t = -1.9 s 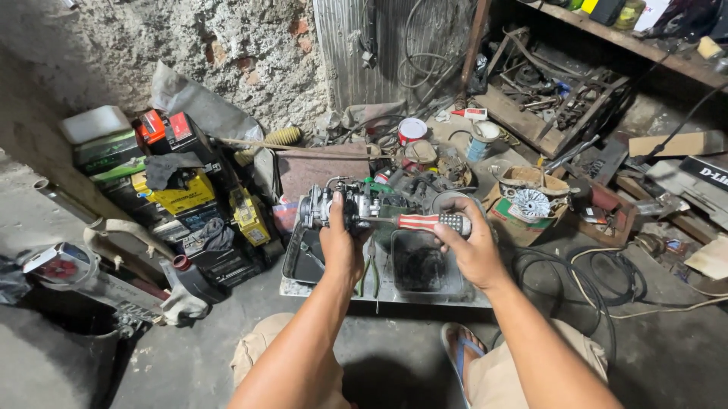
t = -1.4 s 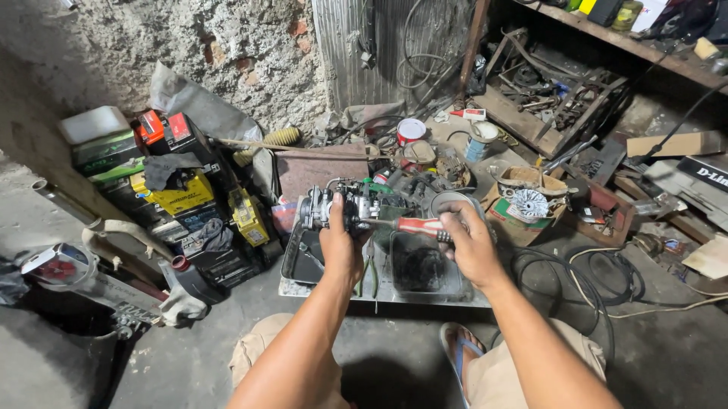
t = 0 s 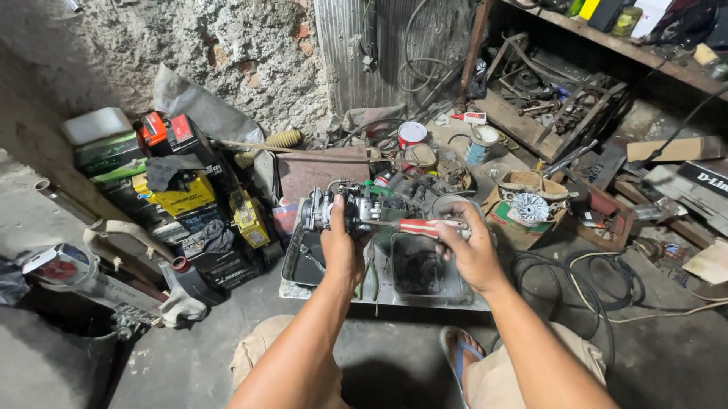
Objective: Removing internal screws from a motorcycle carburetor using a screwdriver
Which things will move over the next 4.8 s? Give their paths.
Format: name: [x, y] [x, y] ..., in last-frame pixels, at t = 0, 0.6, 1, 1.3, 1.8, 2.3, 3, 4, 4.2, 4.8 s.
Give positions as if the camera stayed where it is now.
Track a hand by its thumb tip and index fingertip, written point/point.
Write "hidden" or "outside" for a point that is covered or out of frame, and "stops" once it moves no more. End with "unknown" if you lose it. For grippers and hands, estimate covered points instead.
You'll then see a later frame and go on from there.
right hand: [437, 226]/[440, 212] [435, 230]/[441, 209] [451, 214]/[438, 215] [450, 214]/[438, 215] [433, 229]/[443, 205] [451, 212]/[436, 216] [450, 212]/[435, 214] [440, 221]/[440, 211] stops

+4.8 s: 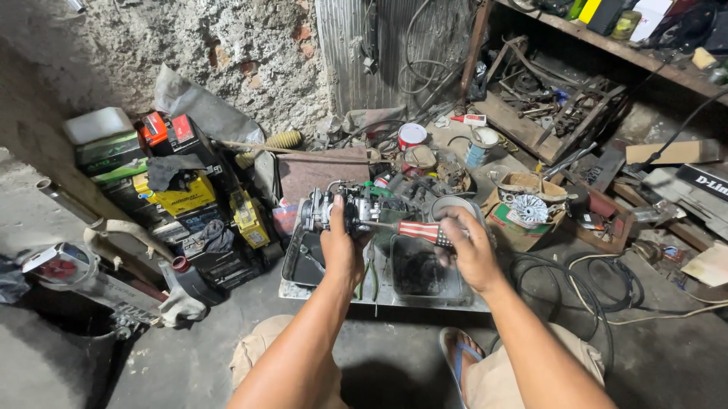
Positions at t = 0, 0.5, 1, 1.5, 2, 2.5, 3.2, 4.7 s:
right hand: [443, 219]/[436, 215] [441, 222]/[440, 211] [444, 219]/[439, 213] [435, 230]/[447, 204] [443, 220]/[436, 216] stops

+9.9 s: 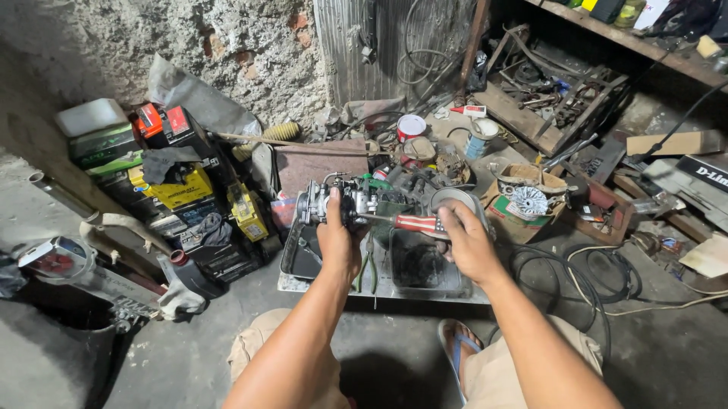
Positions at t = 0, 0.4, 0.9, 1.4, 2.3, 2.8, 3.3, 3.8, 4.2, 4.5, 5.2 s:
silver and black carburetor: [337, 204] [337, 205] [337, 205] [337, 205] [335, 204] [335, 204] [337, 204] [335, 204] [338, 203] [354, 203] [364, 204]
screwdriver with stars-and-stripes handle: [415, 224] [415, 220] [416, 222] [415, 221] [414, 219] [414, 218] [415, 220] [416, 219] [421, 199] [416, 217] [393, 206]
left hand: [335, 185]/[343, 210] [336, 184]/[342, 211] [336, 185]/[341, 211] [334, 183]/[339, 211] [333, 183]/[343, 209] [333, 182]/[343, 207] [335, 183]/[341, 209] [333, 183]/[348, 204] [334, 182]/[352, 202] [352, 181]/[359, 207] [369, 182]/[373, 208]
right hand: [443, 210]/[433, 210] [435, 219]/[442, 200] [448, 206]/[435, 209] [432, 222]/[439, 201] [440, 216]/[442, 203] [434, 221]/[440, 204] [441, 210]/[436, 209] [430, 219]/[432, 211] [427, 223]/[434, 199] [392, 220]/[402, 221] [388, 219]/[394, 211]

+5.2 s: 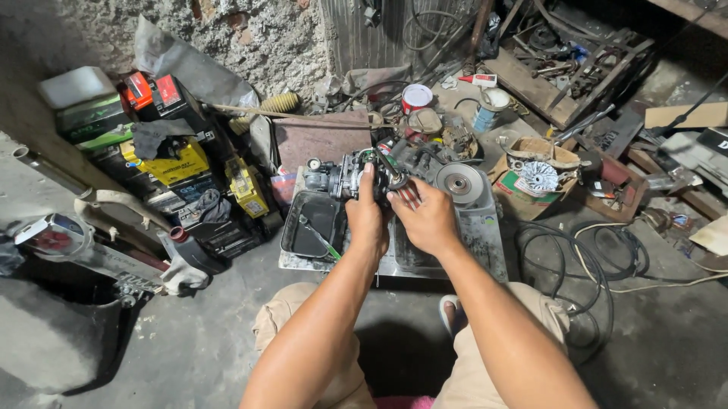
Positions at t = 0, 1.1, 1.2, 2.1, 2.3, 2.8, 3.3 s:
screwdriver with stars-and-stripes handle: [397, 184] [386, 191] [388, 187] [431, 175] [441, 182] [434, 213] [429, 184]
left hand: [372, 159]/[376, 186] [372, 167]/[373, 193] [372, 168]/[376, 194] [365, 156]/[376, 187] [363, 156]/[373, 186] [353, 158]/[365, 184] [374, 161]/[380, 175]
right hand: [391, 198]/[398, 190] [388, 204]/[395, 188] [390, 203]/[393, 183] [414, 188]/[420, 197] [427, 198]/[435, 198] [429, 229]/[437, 227] [413, 177]/[419, 196]

